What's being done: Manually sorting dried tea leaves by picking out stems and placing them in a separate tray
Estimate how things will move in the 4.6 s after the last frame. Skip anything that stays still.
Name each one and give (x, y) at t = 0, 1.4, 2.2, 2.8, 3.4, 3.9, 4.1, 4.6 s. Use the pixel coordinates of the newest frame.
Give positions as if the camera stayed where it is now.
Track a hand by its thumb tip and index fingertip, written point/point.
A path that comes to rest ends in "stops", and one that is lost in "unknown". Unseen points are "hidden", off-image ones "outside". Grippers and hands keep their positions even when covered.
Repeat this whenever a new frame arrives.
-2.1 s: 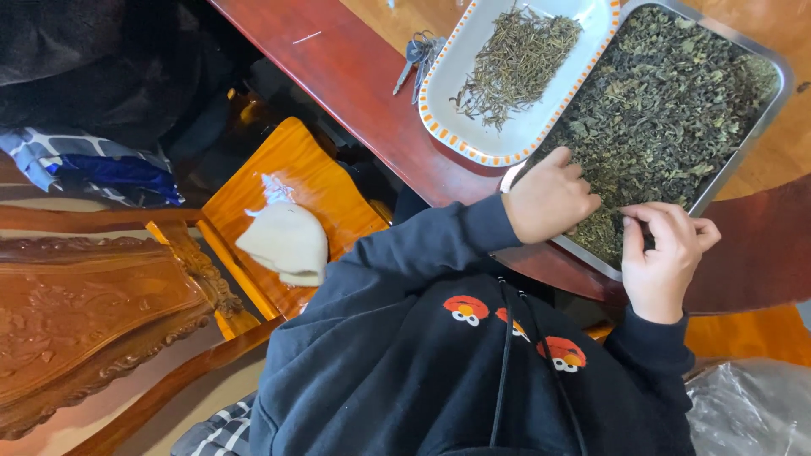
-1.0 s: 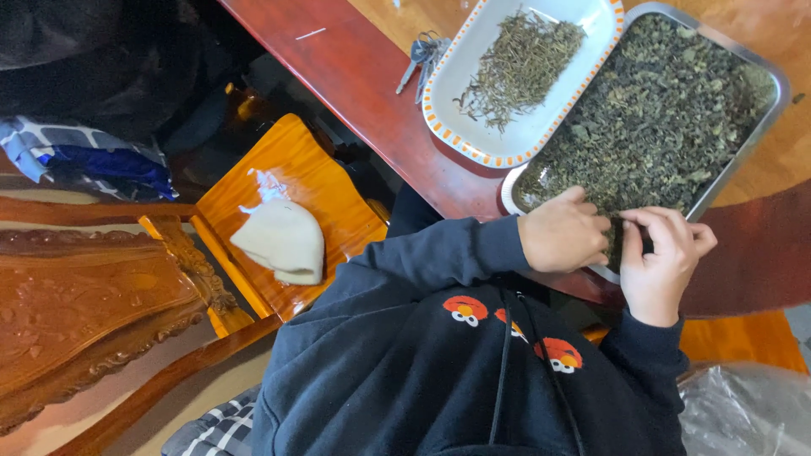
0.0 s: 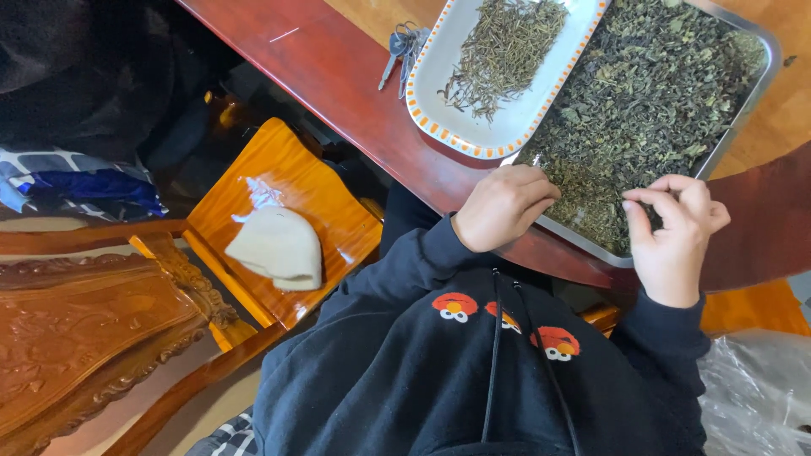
left hand: (554, 198)/(558, 198) (580, 206)/(569, 207) (573, 196)/(572, 197) (537, 210)/(542, 209) (530, 223)/(542, 211) stops
right hand: (629, 201)/(626, 196) (592, 208)/(592, 210) (631, 205)/(627, 192) (567, 194)/(561, 170) (606, 142)/(600, 156) (596, 174)/(591, 174) (596, 180)/(585, 188) (657, 167)/(644, 163)

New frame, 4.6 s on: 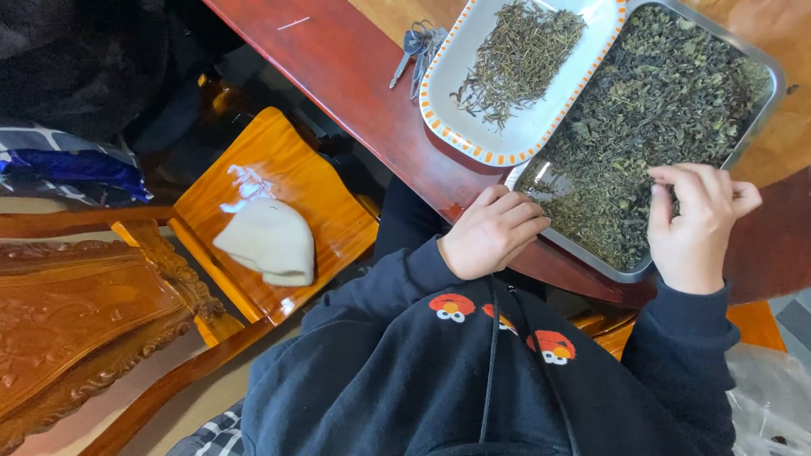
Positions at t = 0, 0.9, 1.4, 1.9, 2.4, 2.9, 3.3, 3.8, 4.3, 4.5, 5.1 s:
left hand: (540, 231)/(549, 221) (538, 232)/(549, 220) (578, 220)/(582, 197) (541, 140)/(527, 143) (571, 177)/(571, 184) (562, 150)/(605, 126) (575, 200)/(570, 191) (533, 193)/(552, 192) (520, 193)/(543, 205) (518, 193)/(543, 207) (587, 192)/(593, 187)
right hand: (662, 183)/(650, 179) (597, 176)/(592, 185) (614, 193)/(614, 191) (660, 199)/(657, 192) (672, 214)/(667, 210) (664, 213)/(656, 210) (654, 212)/(649, 209) (627, 202)/(625, 197) (575, 172)/(573, 180) (585, 173)/(581, 183) (604, 196)/(602, 192)

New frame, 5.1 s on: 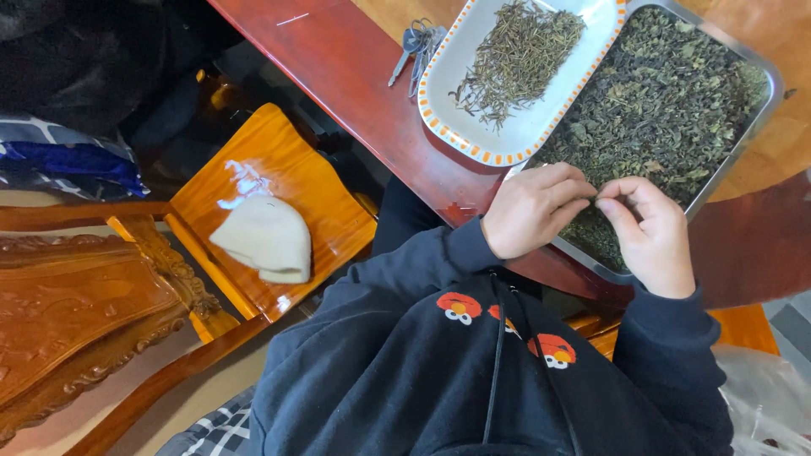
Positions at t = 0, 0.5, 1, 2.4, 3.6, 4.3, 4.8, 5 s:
small dried tea stem: hidden hidden hidden hidden (600, 207) (597, 211) (546, 178) hidden
left hand: (589, 198)/(594, 193) (596, 202)/(596, 199) (591, 203)/(590, 208) (567, 153)/(556, 158) (596, 194)/(589, 198) (589, 199)/(589, 202) (561, 163)/(563, 171) (486, 129)/(498, 131)
right hand: (605, 202)/(603, 197) (603, 206)/(605, 201) (613, 208)/(609, 203) (587, 214)/(584, 211) (610, 210)/(607, 213) (606, 211)/(604, 211) (616, 213)/(612, 206) (619, 213)/(613, 210)

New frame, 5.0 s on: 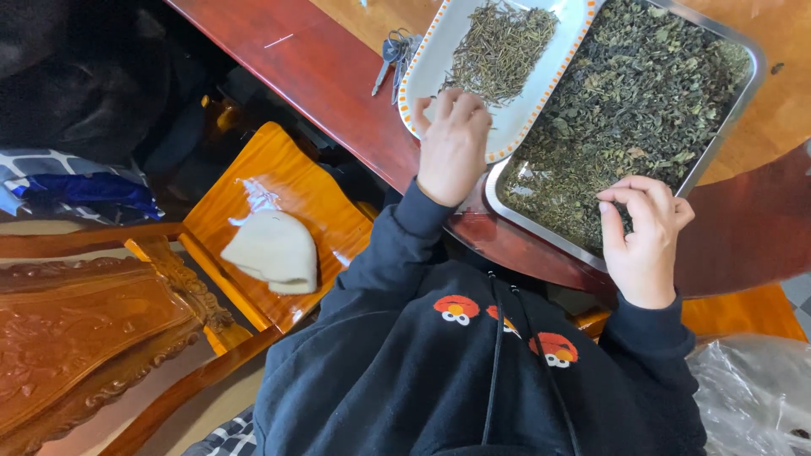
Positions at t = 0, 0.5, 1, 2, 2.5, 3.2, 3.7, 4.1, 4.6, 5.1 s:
left hand: (468, 129)/(480, 129) (483, 124)/(482, 128) (464, 110)/(468, 122) (526, 173)/(558, 165) (564, 166)/(570, 165) (557, 194)/(546, 193) (547, 207)/(552, 200) stops
right hand: (607, 202)/(601, 199) (548, 183)/(536, 164) (610, 173)/(602, 170) (626, 186)/(622, 186) (624, 189)/(616, 185) (609, 180)/(607, 182) (583, 172)/(584, 181) (626, 184)/(616, 188) (625, 191)/(621, 188) (635, 191)/(648, 170)

